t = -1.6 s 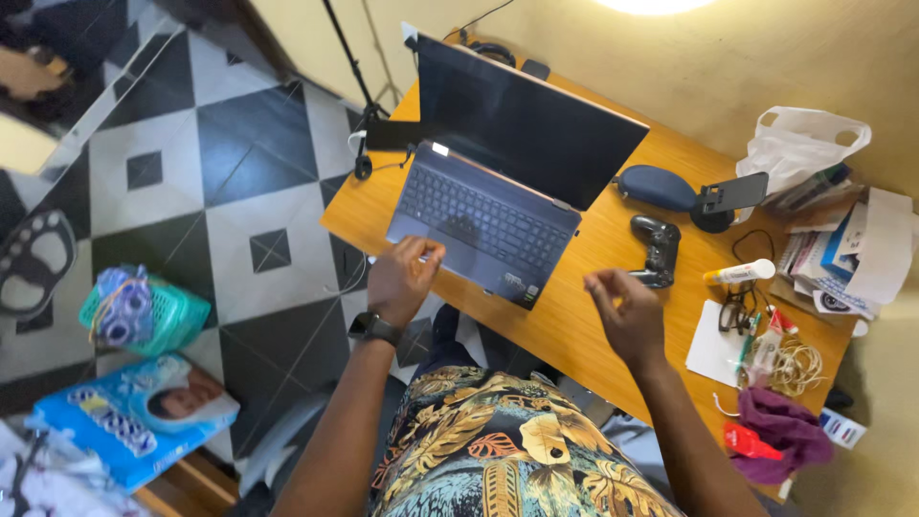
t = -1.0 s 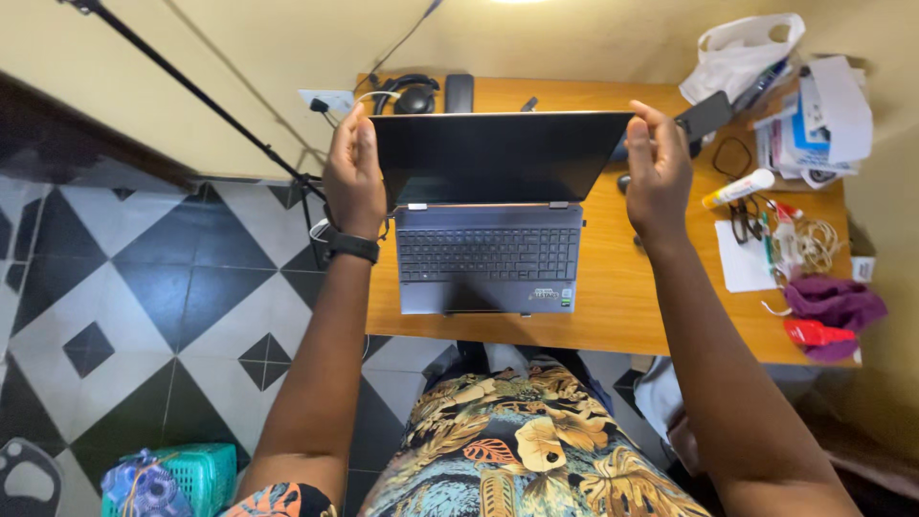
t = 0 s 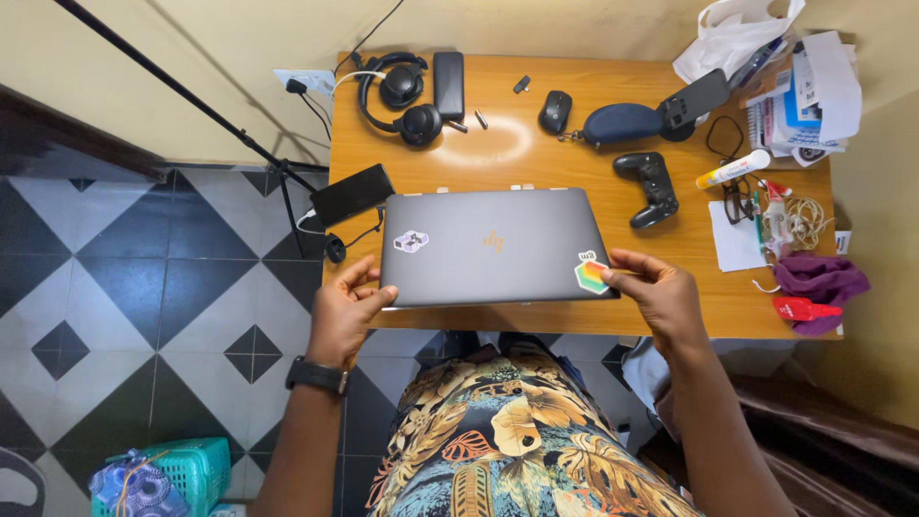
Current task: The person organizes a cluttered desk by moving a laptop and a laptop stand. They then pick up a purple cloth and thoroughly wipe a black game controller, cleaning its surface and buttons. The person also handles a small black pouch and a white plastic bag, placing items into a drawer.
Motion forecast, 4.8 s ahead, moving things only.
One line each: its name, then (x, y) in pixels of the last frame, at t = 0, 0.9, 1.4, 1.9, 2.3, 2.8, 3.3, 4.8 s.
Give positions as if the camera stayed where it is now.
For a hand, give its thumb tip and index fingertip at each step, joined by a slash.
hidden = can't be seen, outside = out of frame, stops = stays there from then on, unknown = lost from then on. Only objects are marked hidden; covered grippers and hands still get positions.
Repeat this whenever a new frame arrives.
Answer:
dark HP laptop with stickers: (494, 246) (485, 253) (485, 253) (480, 252) (473, 243) (395, 277) (347, 281) (439, 249)
silver folding laptop stand: hidden hidden hidden hidden hidden (510, 243) (498, 252) (582, 274)
left hand: (393, 289)/(375, 257) (403, 287)/(392, 274) (404, 278)/(389, 273) (415, 238)/(412, 238) (390, 235)/(396, 234) (315, 315)/(335, 313) (279, 348)/(302, 340) (367, 298)/(383, 299)
right hand: (608, 274)/(611, 255) (566, 276)/(578, 268) (563, 279)/(578, 272) (544, 253)/(551, 242) (543, 232)/(544, 224) (522, 192)/(525, 192) (528, 252)/(535, 252) (613, 284)/(629, 281)

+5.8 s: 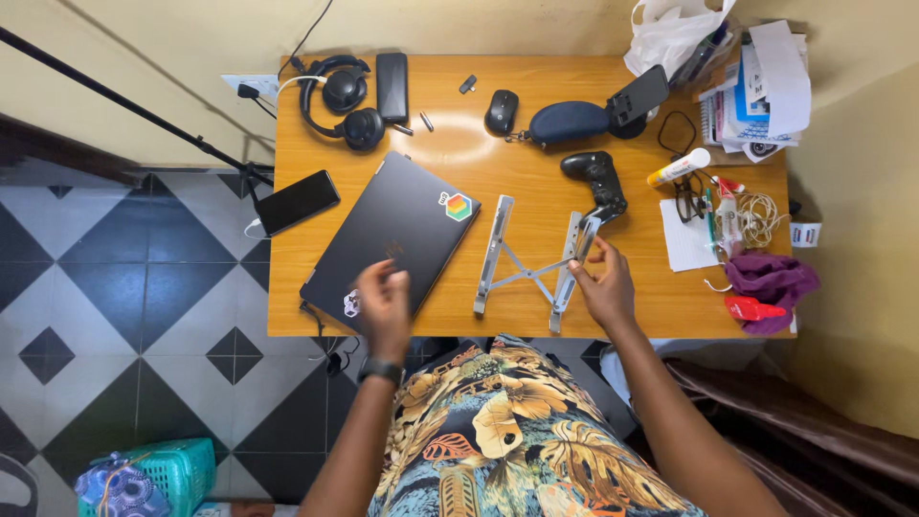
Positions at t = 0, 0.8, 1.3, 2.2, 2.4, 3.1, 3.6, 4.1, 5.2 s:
silver folding laptop stand: (533, 269) (525, 273) (516, 279) (518, 268) (520, 265) (527, 268) (513, 222) (529, 98) (525, 62)
left hand: (399, 274)/(383, 263) (492, 249)/(490, 233) (487, 264)/(476, 259) (492, 252)/(501, 256) (502, 252)/(511, 250) (533, 267)/(535, 259) (540, 231)/(531, 223) (503, 97)/(495, 68) (491, 55)/(485, 36)
right hand: (571, 265)/(596, 241) (569, 265)/(577, 264) (558, 284)/(572, 278) (566, 265)/(546, 261) (555, 271)/(539, 259) (545, 274)/(528, 250) (552, 259)/(558, 214) (587, 96)/(578, 66) (564, 57)/(568, 37)

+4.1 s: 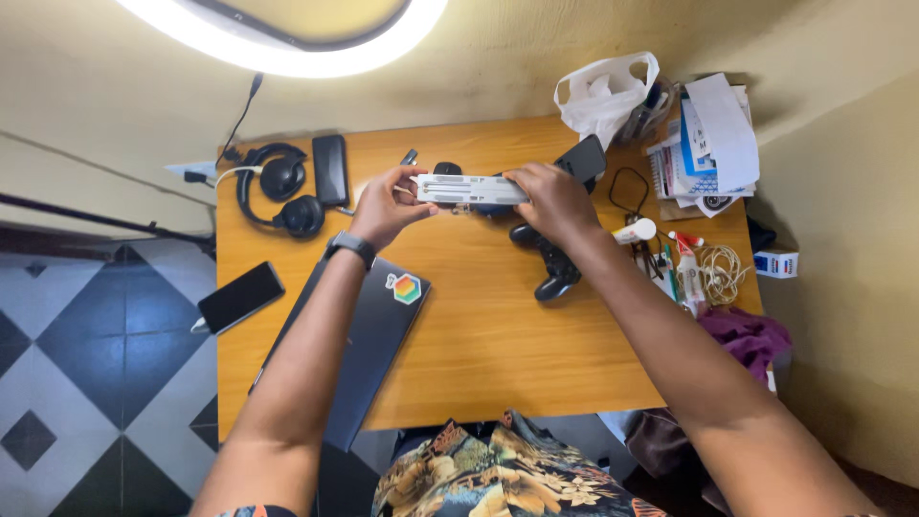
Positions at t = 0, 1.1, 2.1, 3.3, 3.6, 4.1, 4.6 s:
silver folding laptop stand: (471, 190) (474, 137) (488, 148) stops
dark blue zippered glasses case: (495, 210) (495, 210) (485, 290) (557, 360) (568, 349) (554, 343) (551, 338)
left hand: (433, 207)/(425, 175) (432, 144)/(425, 125) (454, 260)/(489, 275) (582, 417)/(589, 346) (612, 394)/(583, 331) (572, 326)/(560, 323) (564, 319)/(553, 317)
right hand: (519, 203)/(506, 175) (507, 142)/(509, 122) (509, 286)/(469, 288) (618, 348)/(639, 338) (636, 350)/(664, 349) (607, 398)/(621, 395) (584, 402)/(616, 375)

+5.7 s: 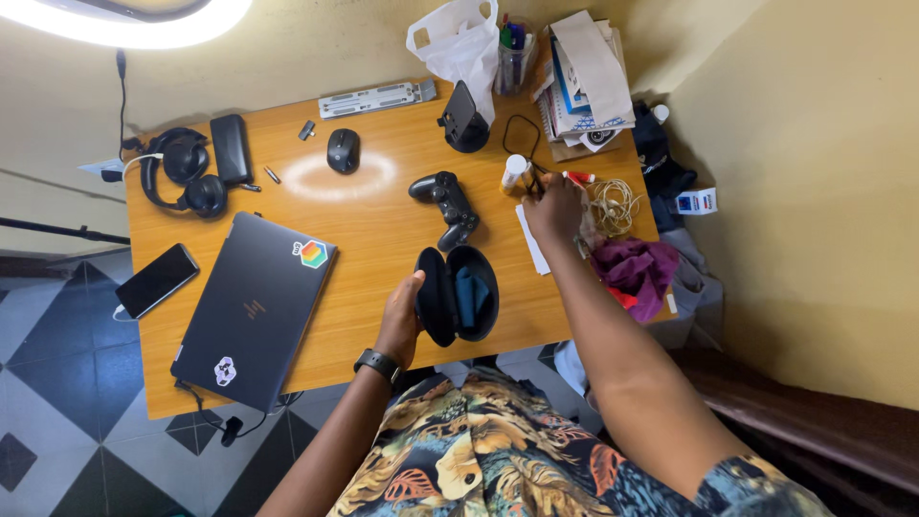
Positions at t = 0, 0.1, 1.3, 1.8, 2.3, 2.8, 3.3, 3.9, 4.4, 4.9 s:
dark blue zippered glasses case: (457, 296) (456, 297) (456, 274) (461, 271) (425, 273) (418, 273) (406, 280) (423, 275) (440, 277) (447, 282)
black-framed eyeglasses: (537, 187) (534, 184) (478, 275) hidden hidden hidden hidden hidden hidden hidden
left hand: (417, 275)/(433, 286) (418, 277)/(434, 285) (414, 245)/(437, 252) (442, 263)/(443, 241) (422, 249)/(438, 251) (413, 248)/(433, 247) (386, 254)/(420, 257) (418, 249)/(427, 246) (464, 268)/(439, 242) (487, 333)/(476, 311)
right hand: (528, 194)/(546, 180) (527, 190)/(542, 175) (496, 295)/(489, 249) (497, 271)/(480, 263) (454, 324)/(455, 294) (466, 312)/(462, 325) (479, 301)/(466, 300) (475, 303)/(481, 316) (493, 278)/(493, 290) (444, 318)/(451, 318)

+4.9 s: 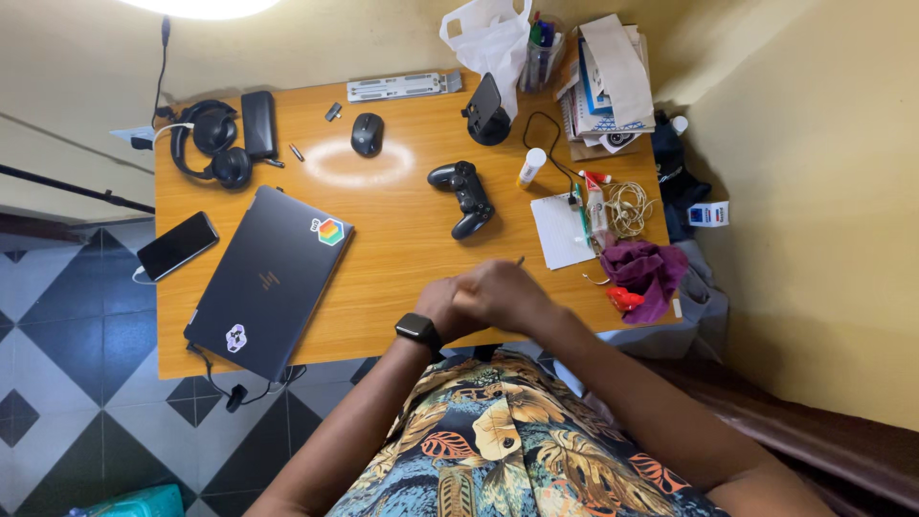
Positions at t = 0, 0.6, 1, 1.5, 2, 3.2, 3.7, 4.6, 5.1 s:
dark blue zippered glasses case: (460, 262) (467, 269) (419, 261) (345, 260) (315, 236) (445, 154) (478, 92) stops
black phone stand with round base: (487, 111) (487, 111) (487, 111) (447, 105) (400, 114) (415, 104) stops
white plastic bag: (487, 39) (487, 39) (487, 39) (487, 39) (487, 39) (487, 39) (487, 39) (500, 32) (496, 101)
left hand: (493, 317)/(484, 294) (447, 243)/(455, 231) (396, 234)/(409, 223) (310, 231)/(333, 222) (280, 202)/(306, 200) (377, 154)/(378, 152) (362, 174)/(368, 176) (392, 134)/(393, 125) (444, 119)/(458, 112)
right hand: (455, 295)/(461, 296) (480, 288)/(489, 246) (469, 159)/(480, 149) (453, 112)/(459, 118) (411, 118)/(419, 113) (428, 154)/(452, 153) (472, 97)/(502, 109) outside/(537, 2) (560, 22)/(550, 16)

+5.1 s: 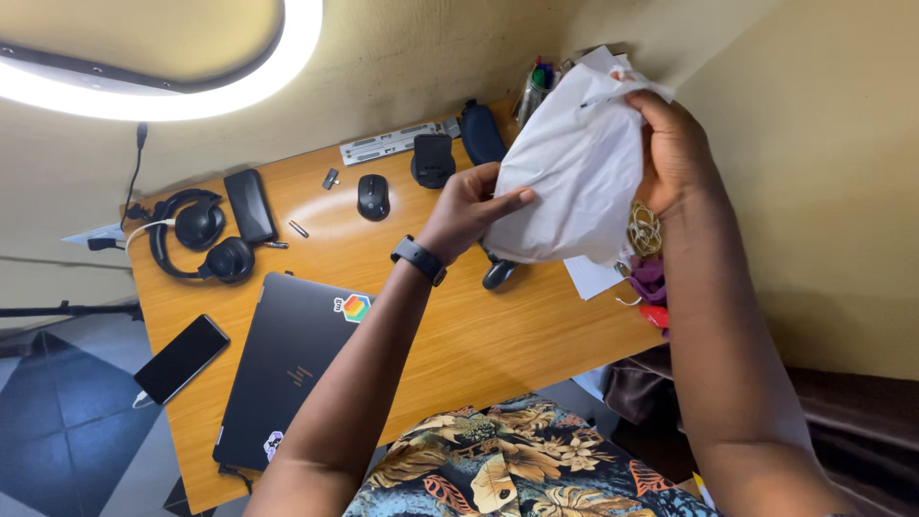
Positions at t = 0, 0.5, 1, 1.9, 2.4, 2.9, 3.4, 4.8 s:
white plastic bag: (573, 169) (534, 221) (508, 259) (598, 348) (619, 422) (629, 450) (599, 384) (630, 360)
wooden desk drawer: hidden hidden hidden hidden hidden (617, 383) (605, 396) (645, 396)
left hand: (531, 197)/(532, 183) (505, 239)/(500, 231) (490, 235)/(492, 225) (580, 349)/(572, 336) (602, 414)/(598, 404) (618, 442)/(609, 433) (582, 399)/(576, 382) (644, 453)/(652, 435)
right hand: (632, 92)/(613, 85) (536, 247)/(549, 175) (517, 269)/(515, 245) (643, 364)/(624, 367) (587, 349)/(588, 346) (612, 413)/(620, 401) (611, 423)/(620, 411) (610, 430)/(623, 409)

